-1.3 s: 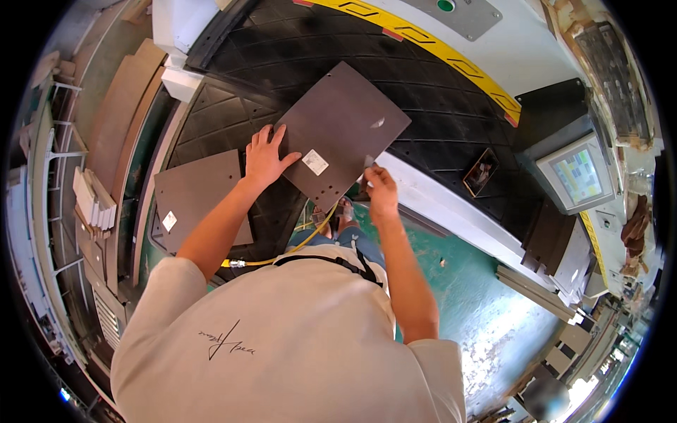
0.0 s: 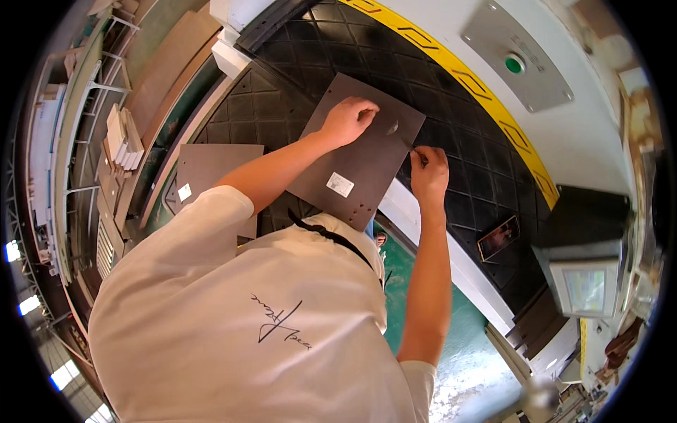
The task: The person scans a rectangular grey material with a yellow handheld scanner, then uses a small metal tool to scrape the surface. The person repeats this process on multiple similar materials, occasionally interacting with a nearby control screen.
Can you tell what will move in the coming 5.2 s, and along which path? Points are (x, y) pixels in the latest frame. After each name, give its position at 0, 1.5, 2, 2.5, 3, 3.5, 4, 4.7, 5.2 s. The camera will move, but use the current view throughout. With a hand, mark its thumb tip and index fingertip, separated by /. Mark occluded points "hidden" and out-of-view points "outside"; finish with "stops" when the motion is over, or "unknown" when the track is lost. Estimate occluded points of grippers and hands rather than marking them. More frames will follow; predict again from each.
grey rectangular panel: (357, 150) (357, 150) (357, 150) (357, 150) (355, 150) (331, 125) (347, 142) (374, 154) (357, 168)
small metal scraper blade: (414, 150) (394, 135) (413, 165) (419, 262) (398, 285) (396, 274) (419, 245) (426, 195) (348, 115)
white sticker strip with three round logos: hidden hidden hidden hidden hidden (344, 124) (365, 109) (347, 126) (326, 153)
left hand: (374, 115)/(376, 111) (388, 132)/(389, 128) (395, 163)/(389, 160) (401, 251)/(391, 246) (392, 192)/(404, 155) (313, 134)/(338, 82) (349, 97)/(362, 87) (341, 136)/(331, 131) (326, 111)/(326, 109)
right hand: (416, 152)/(418, 149) (400, 137)/(396, 130) (414, 174)/(416, 167) (414, 269)/(416, 263) (397, 288)/(399, 282) (399, 274)/(401, 268) (417, 254)/(418, 249) (426, 200)/(427, 196) (356, 119)/(355, 114)

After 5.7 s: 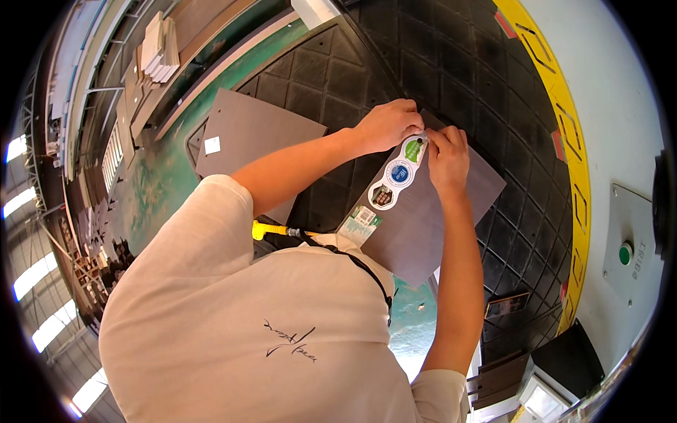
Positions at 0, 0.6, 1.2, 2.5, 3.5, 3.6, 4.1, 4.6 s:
small metal scraper blade: (426, 133) hidden hidden (419, 148) (424, 146) (425, 146) (435, 137) (425, 137)
left hand: (419, 131)/(419, 128) (415, 137)/(414, 133) (413, 137)/(412, 134) (410, 139)/(413, 137) (423, 140)/(419, 149) (424, 142)/(420, 150) (420, 147)/(416, 155) (421, 150)/(415, 158)
right hand: (433, 139)/(429, 130) (430, 142)/(425, 133) (427, 146)/(424, 134) (427, 154)/(424, 142) (428, 146)/(428, 141) (430, 146)/(430, 141) (438, 143)/(441, 137) (435, 147)/(436, 140)

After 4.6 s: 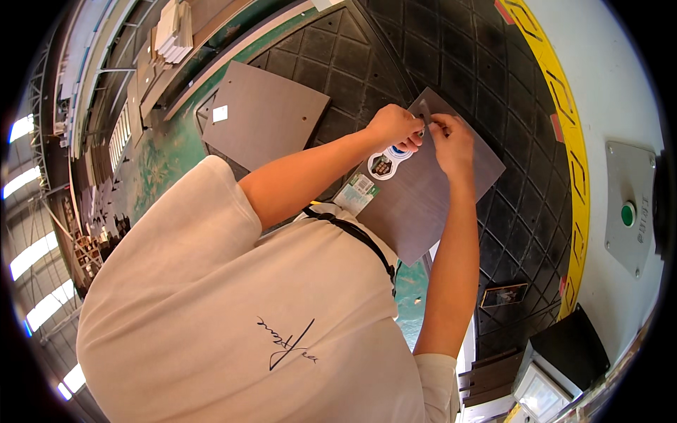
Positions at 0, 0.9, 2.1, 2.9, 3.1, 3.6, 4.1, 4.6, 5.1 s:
small metal scraper blade: (426, 114) (426, 130) (422, 125) (418, 127) (417, 127) (423, 119) (420, 113) (417, 130) (426, 130)
white sticker strip with three round logos: (398, 151) (398, 154) (406, 146) (410, 136) (410, 135) (412, 136) (412, 136) (411, 139) (408, 142)
left hand: (422, 125)/(416, 134) (418, 129)/(416, 140) (411, 133)/(409, 146) (411, 136)/(410, 148) stops
right hand: (435, 124)/(436, 117) (432, 131)/(431, 123) (428, 137)/(427, 127) (426, 138)/(421, 123) (427, 137)/(422, 122) (430, 135)/(425, 120) (431, 126)/(427, 113) (429, 143)/(424, 130) (433, 146)/(432, 134)

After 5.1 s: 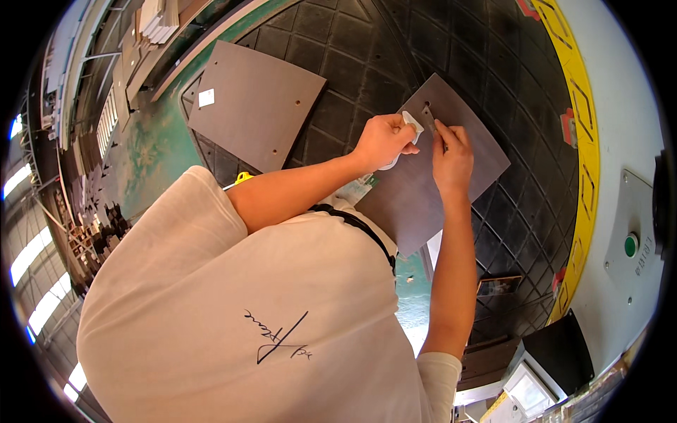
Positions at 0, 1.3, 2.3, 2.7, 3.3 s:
white sticker strip with three round logos: (410, 130) (405, 133) stops
left hand: (411, 128)/(409, 140) (404, 140)/(403, 151) (425, 121)/(415, 138) (417, 128)/(415, 139) (415, 131)/(414, 143)

